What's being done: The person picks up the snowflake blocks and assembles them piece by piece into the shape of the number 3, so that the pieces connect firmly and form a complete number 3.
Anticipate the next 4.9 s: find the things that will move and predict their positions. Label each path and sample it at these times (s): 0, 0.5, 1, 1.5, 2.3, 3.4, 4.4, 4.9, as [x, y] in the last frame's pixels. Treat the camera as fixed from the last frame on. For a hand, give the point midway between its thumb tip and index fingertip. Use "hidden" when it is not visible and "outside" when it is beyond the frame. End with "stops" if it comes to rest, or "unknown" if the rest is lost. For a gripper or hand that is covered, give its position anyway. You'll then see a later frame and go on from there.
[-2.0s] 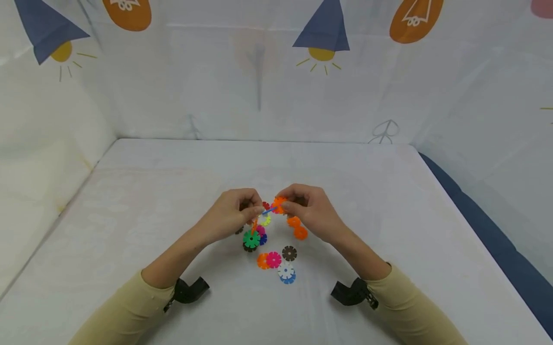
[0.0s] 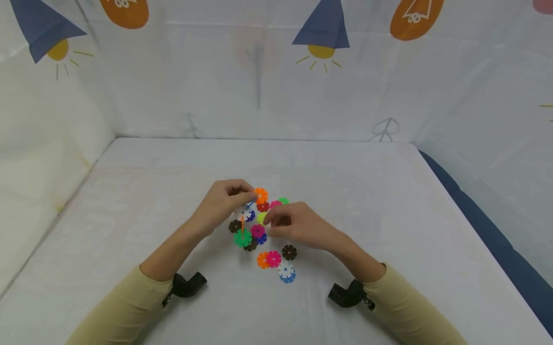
orange snowflake block: [264, 260] [264, 260] [268, 261] [270, 254] [270, 225] [277, 201] stops
right hand: [267, 231] [258, 265] [266, 266] [263, 265] [269, 228] [278, 206] stops

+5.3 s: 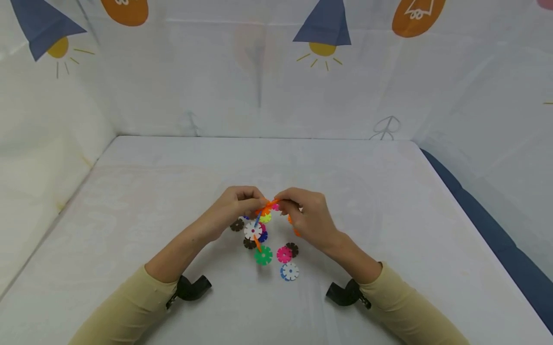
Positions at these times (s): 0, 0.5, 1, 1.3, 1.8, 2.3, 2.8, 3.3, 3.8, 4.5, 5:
pink snowflake block: [262, 229] [262, 229] [262, 229] [262, 229] [264, 235] [266, 229] [273, 215] [280, 200] [286, 191] [283, 192] [282, 195]
right hand: [276, 204] [274, 206] [269, 226] [261, 232] [261, 241] [264, 236] [271, 220] [279, 198] [285, 188] [283, 191] [281, 194]

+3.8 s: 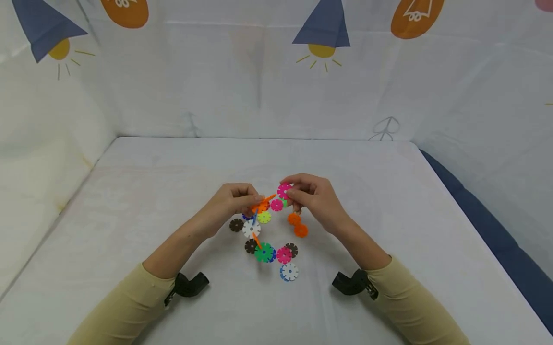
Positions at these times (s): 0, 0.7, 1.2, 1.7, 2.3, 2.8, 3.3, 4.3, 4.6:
chain of joined snowflake blocks: [252, 227] [253, 229] [248, 228] [250, 229] [250, 228] [251, 229] [248, 232] [236, 228] [234, 227]
orange snowflake block: [270, 198] [270, 201] [270, 202] [271, 204] [272, 201] [271, 201] [264, 206] [253, 203] [252, 201]
pink snowflake block: [284, 192] [282, 194] [280, 196] [281, 198] [280, 196] [280, 196] [275, 200] [264, 198] [262, 196]
right hand: [284, 189] [282, 192] [280, 194] [280, 195] [279, 195] [280, 194] [274, 199] [268, 228] [264, 255]

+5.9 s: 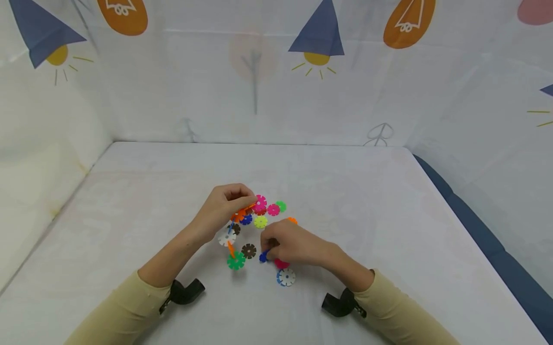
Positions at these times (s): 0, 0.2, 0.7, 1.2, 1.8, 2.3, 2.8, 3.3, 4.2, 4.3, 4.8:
chain of joined snowflake blocks: [229, 231] [229, 230] [229, 230] [229, 229] [230, 231] [230, 233] [231, 233] [232, 233] [235, 232] [235, 232] [242, 234]
dark blue snowflake block: [264, 257] [265, 255] [265, 241] [265, 222] [272, 207] stops
right hand: [265, 261] [265, 259] [265, 244] [268, 226] [274, 211] [274, 213] [272, 214] [273, 213] stops

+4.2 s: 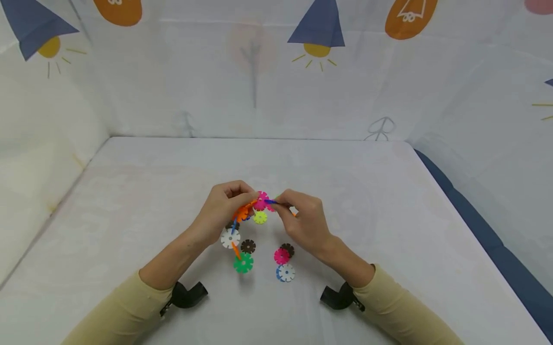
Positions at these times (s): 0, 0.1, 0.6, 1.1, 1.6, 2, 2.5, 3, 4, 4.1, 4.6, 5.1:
chain of joined snowflake blocks: [233, 229] [234, 229] [240, 231] [249, 238] [238, 232] [238, 232] [242, 231] [244, 232] [245, 233] [246, 233] [241, 232] [239, 230]
pink snowflake block: [282, 256] [282, 256] [282, 256] [282, 256] [282, 256] [282, 256] [282, 256] [281, 256] [281, 251] [278, 248] [270, 224] [275, 202]
right hand: [272, 208] [272, 208] [272, 206] [273, 202] [273, 221] [276, 246] [277, 256] [282, 257] [282, 257] [280, 255] [272, 230] [275, 206]

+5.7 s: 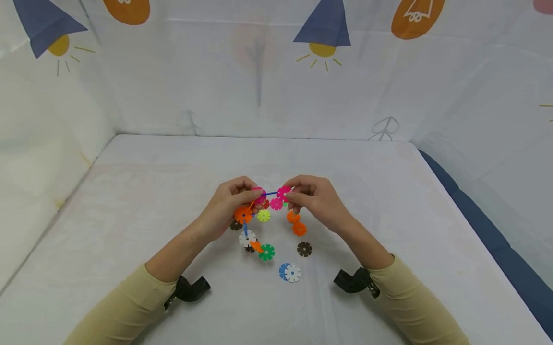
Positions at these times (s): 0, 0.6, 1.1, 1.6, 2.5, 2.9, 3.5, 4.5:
chain of joined snowflake blocks: [245, 227] [245, 228] [243, 230] [243, 231] [243, 225] [246, 238] [245, 241] [231, 234]
orange snowflake block: [251, 205] [252, 209] [252, 212] [252, 212] [250, 220] [248, 223] [246, 229] [233, 220]
pink snowflake block: [259, 196] [262, 200] [262, 202] [261, 203] [260, 201] [254, 214] [250, 219] [237, 209]
dark blue snowflake block: [270, 194] [271, 200] [272, 202] [272, 203] [271, 197] [264, 209] [260, 212] [249, 202]
pink snowflake block: [285, 194] [284, 198] [282, 201] [282, 202] [280, 197] [275, 204] [272, 204] [260, 195]
left hand: [260, 195] [263, 200] [263, 202] [263, 202] [262, 194] [267, 201] [267, 205] [255, 195]
right hand: [284, 195] [285, 200] [283, 203] [282, 203] [282, 196] [277, 201] [279, 203] [291, 271]

